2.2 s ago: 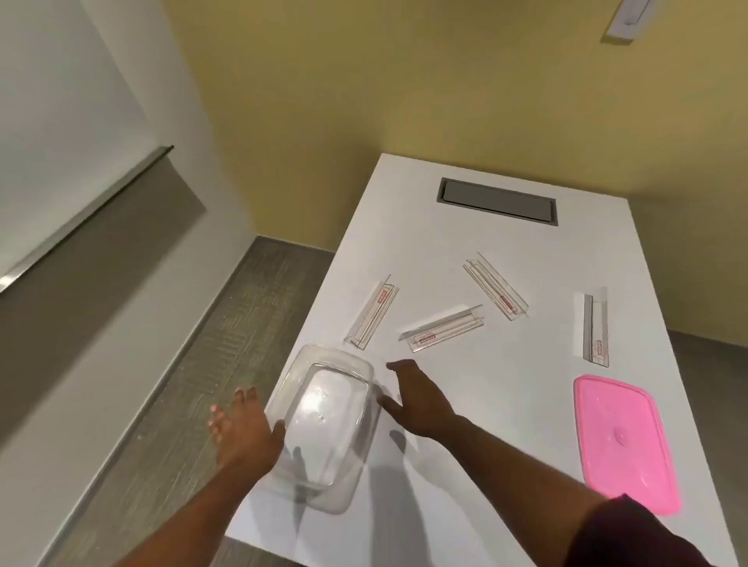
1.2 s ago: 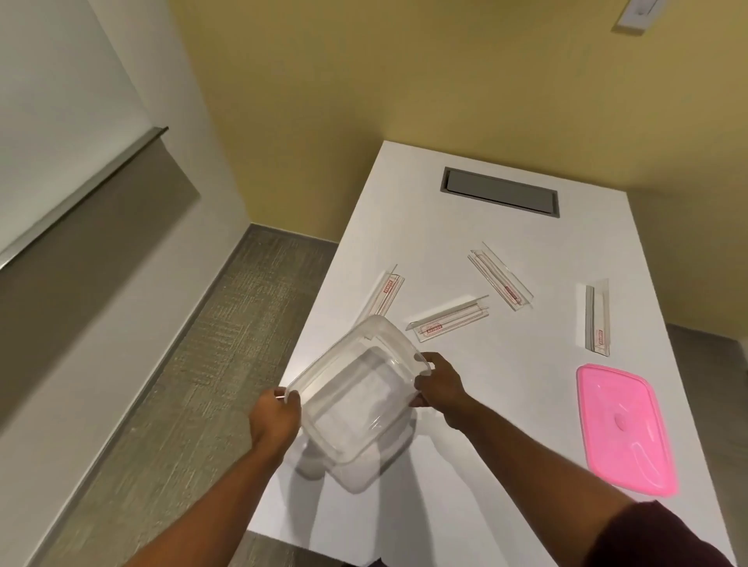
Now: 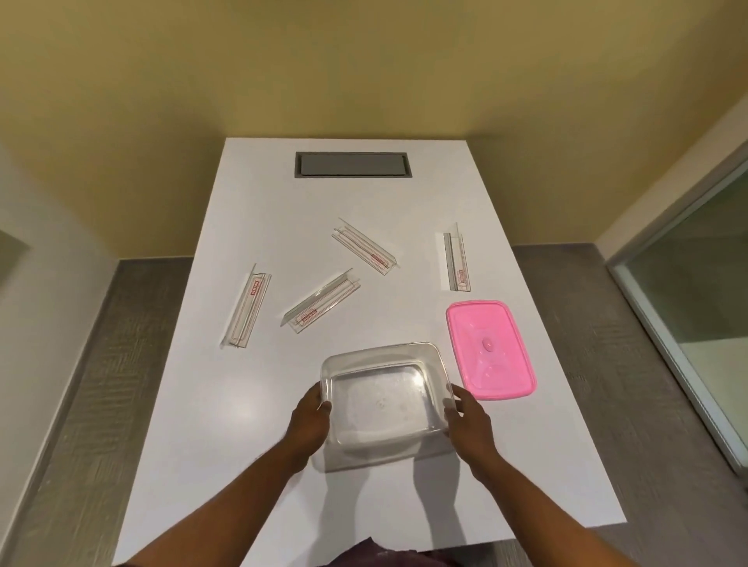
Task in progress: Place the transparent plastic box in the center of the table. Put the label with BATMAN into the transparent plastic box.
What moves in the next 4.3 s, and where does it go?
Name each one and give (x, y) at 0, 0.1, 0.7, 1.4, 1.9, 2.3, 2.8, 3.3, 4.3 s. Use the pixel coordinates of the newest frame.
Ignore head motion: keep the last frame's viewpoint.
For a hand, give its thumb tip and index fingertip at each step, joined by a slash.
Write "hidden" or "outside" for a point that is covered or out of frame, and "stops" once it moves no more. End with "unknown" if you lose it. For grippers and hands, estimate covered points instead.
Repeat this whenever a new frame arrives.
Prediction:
clear BATMAN label holder: (321, 302) (321, 302) (321, 302) (321, 302) (321, 302) (320, 306) (337, 301) (363, 304) (356, 300)
left hand: (323, 406)/(334, 384) (320, 407)/(329, 384) (317, 403)/(320, 385) (302, 336)/(288, 335) (284, 307)/(286, 309) (291, 317)/(291, 316) (295, 321)/(290, 306) (318, 312)/(303, 296) (348, 303)/(346, 300)
right hand: (449, 403)/(448, 388) (446, 408)/(443, 392) (439, 417)/(439, 399) (418, 328)/(422, 325) (352, 264)/(355, 268) unknown

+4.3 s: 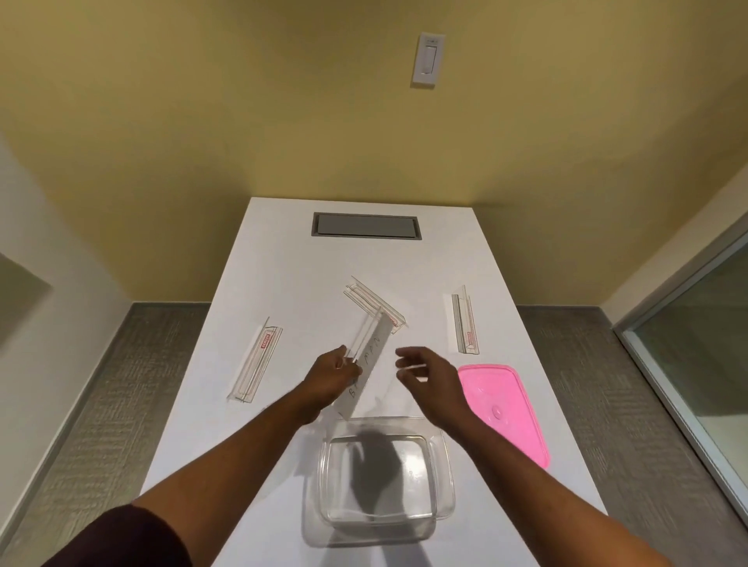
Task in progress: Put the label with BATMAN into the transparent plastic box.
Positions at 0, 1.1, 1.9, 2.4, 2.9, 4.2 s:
clear BATMAN label holder: (366, 361) (384, 414) (383, 441) (392, 452) (382, 456) (374, 445)
left hand: (359, 365)/(356, 361) (360, 421)/(352, 400) (347, 437)/(332, 412) (336, 437)/(343, 444) (331, 454)/(333, 442) (358, 471)/(341, 435)
right hand: (400, 372)/(398, 352) (407, 432)/(415, 394) (435, 430)/(434, 436) (451, 434)/(446, 436) (440, 444)/(442, 458) (396, 463)/(402, 448)

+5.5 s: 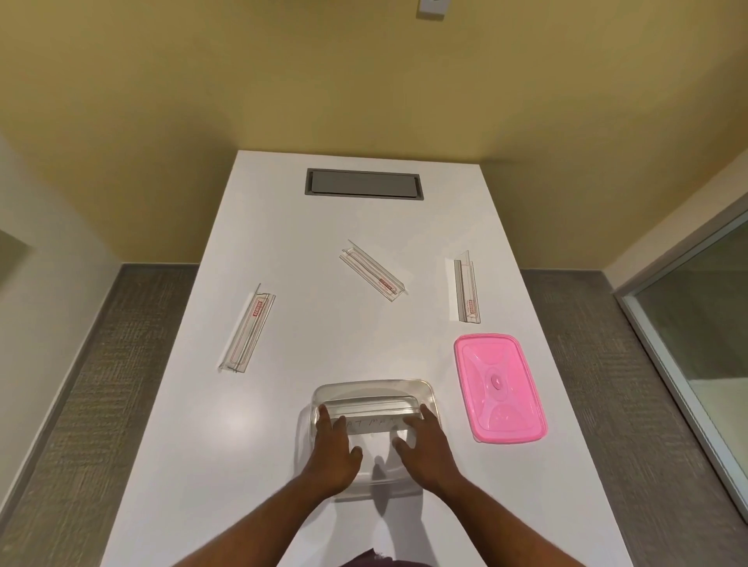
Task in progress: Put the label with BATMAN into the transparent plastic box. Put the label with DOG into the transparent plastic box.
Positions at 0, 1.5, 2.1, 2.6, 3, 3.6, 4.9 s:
clear DOG label holder: (248, 330) (244, 328) (283, 326) (327, 311) (348, 324) (370, 348) (379, 397)
left hand: (359, 442)/(346, 412) (224, 362)/(230, 365) (246, 354)/(241, 346) (322, 313)/(312, 327) (355, 329)/(350, 325) (351, 363)/(356, 331) (322, 376)/(319, 387)
right hand: (395, 436)/(404, 415) (256, 289)/(254, 288) (315, 305)/(318, 294) (366, 319)/(365, 303) (360, 368)/(358, 358) (410, 312)/(423, 295) (433, 378)/(430, 376)

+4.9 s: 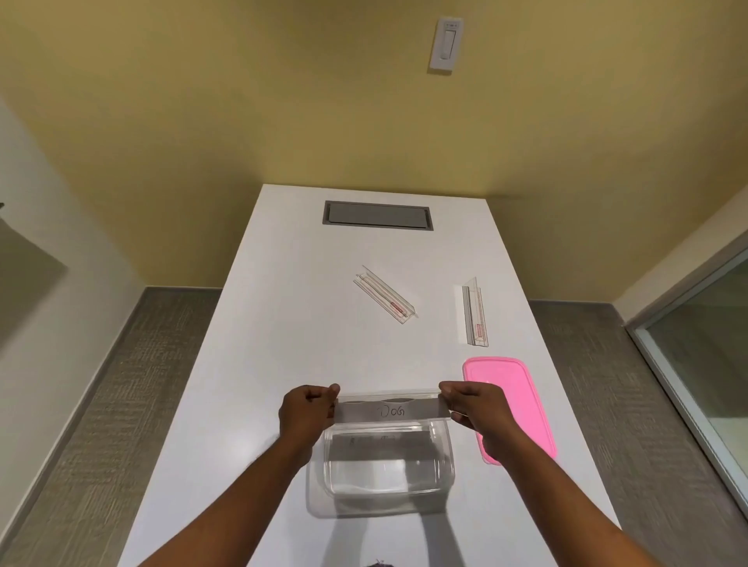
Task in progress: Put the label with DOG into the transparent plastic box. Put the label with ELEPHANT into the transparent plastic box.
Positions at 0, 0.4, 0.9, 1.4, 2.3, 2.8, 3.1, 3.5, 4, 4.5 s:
clear DOG label holder: (390, 409) (390, 438) (387, 466) (387, 468) (386, 476) (379, 483) stops
left hand: (338, 387)/(335, 399) (336, 423)/(338, 443) (352, 441)/(342, 456) (364, 438)/(368, 442) (367, 455)/(372, 460) (382, 503)/(362, 467) (370, 505)/(361, 464) (372, 506)/(362, 467) (363, 405)/(368, 398) (364, 309)/(366, 309)
right hand: (442, 393)/(440, 391) (446, 428)/(443, 442) (436, 449)/(445, 452) (429, 446)/(435, 448) (417, 476)/(418, 473) (390, 480)/(402, 467) (396, 479)/(400, 463) (398, 481)/(399, 463) (404, 387)/(405, 378) (410, 314)/(407, 321)

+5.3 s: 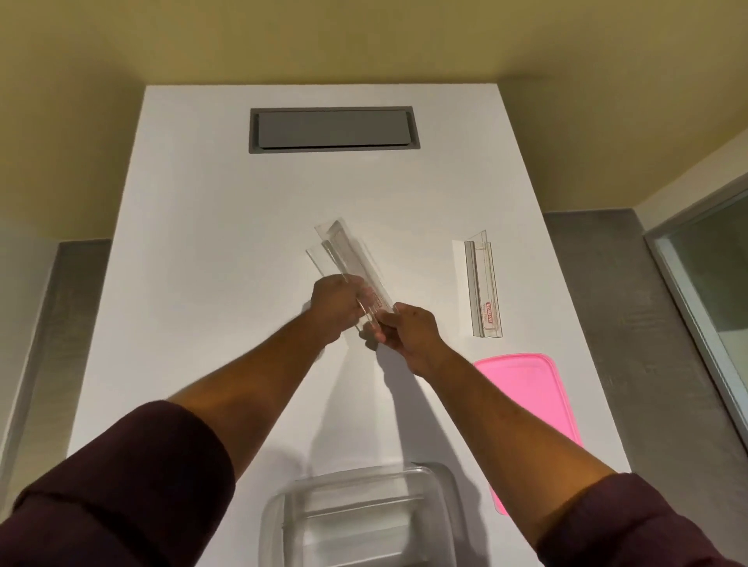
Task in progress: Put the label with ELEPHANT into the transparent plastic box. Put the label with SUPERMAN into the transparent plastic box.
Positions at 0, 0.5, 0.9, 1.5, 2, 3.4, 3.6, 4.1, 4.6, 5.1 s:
clear ELEPHANT label holder: (348, 275) (355, 352) (330, 440) (365, 548) outside outside stops
left hand: (362, 293)/(366, 284) (323, 372)/(350, 375) (303, 436)/(324, 458) outside/(330, 533) outside/(327, 556) outside outside outside/(324, 562) (367, 467)/(374, 469) (431, 341)/(433, 346)
right hand: (376, 319)/(379, 318) (396, 334)/(403, 330) (353, 371)/(358, 357) (414, 562)/(413, 516) outside/(379, 538) outside/(389, 542) outside/(389, 539) outside/(382, 539) (451, 447)/(447, 463) (494, 333)/(499, 328)

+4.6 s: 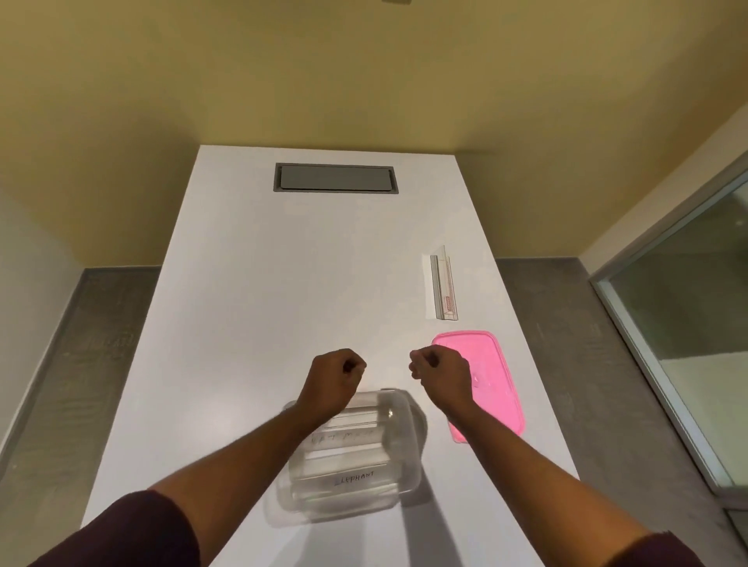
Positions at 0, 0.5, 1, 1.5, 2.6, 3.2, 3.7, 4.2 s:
clear SUPERMAN label holder: (442, 285) (442, 285) (443, 279) (419, 307) (351, 402) (355, 430) stops
left hand: (359, 370)/(364, 371) (404, 306)/(405, 311) (408, 296)/(410, 299) (388, 276)/(387, 270) (306, 419)/(294, 379) (300, 440)/(302, 419) (305, 442)/(302, 419) (294, 438)/(307, 417)
right hand: (415, 356)/(412, 367) (448, 303)/(452, 302) (459, 302)/(451, 300) (462, 329)/(444, 320) (395, 409)/(401, 376) (394, 433)/(398, 409) (406, 453)/(401, 439) (407, 426)/(403, 429)

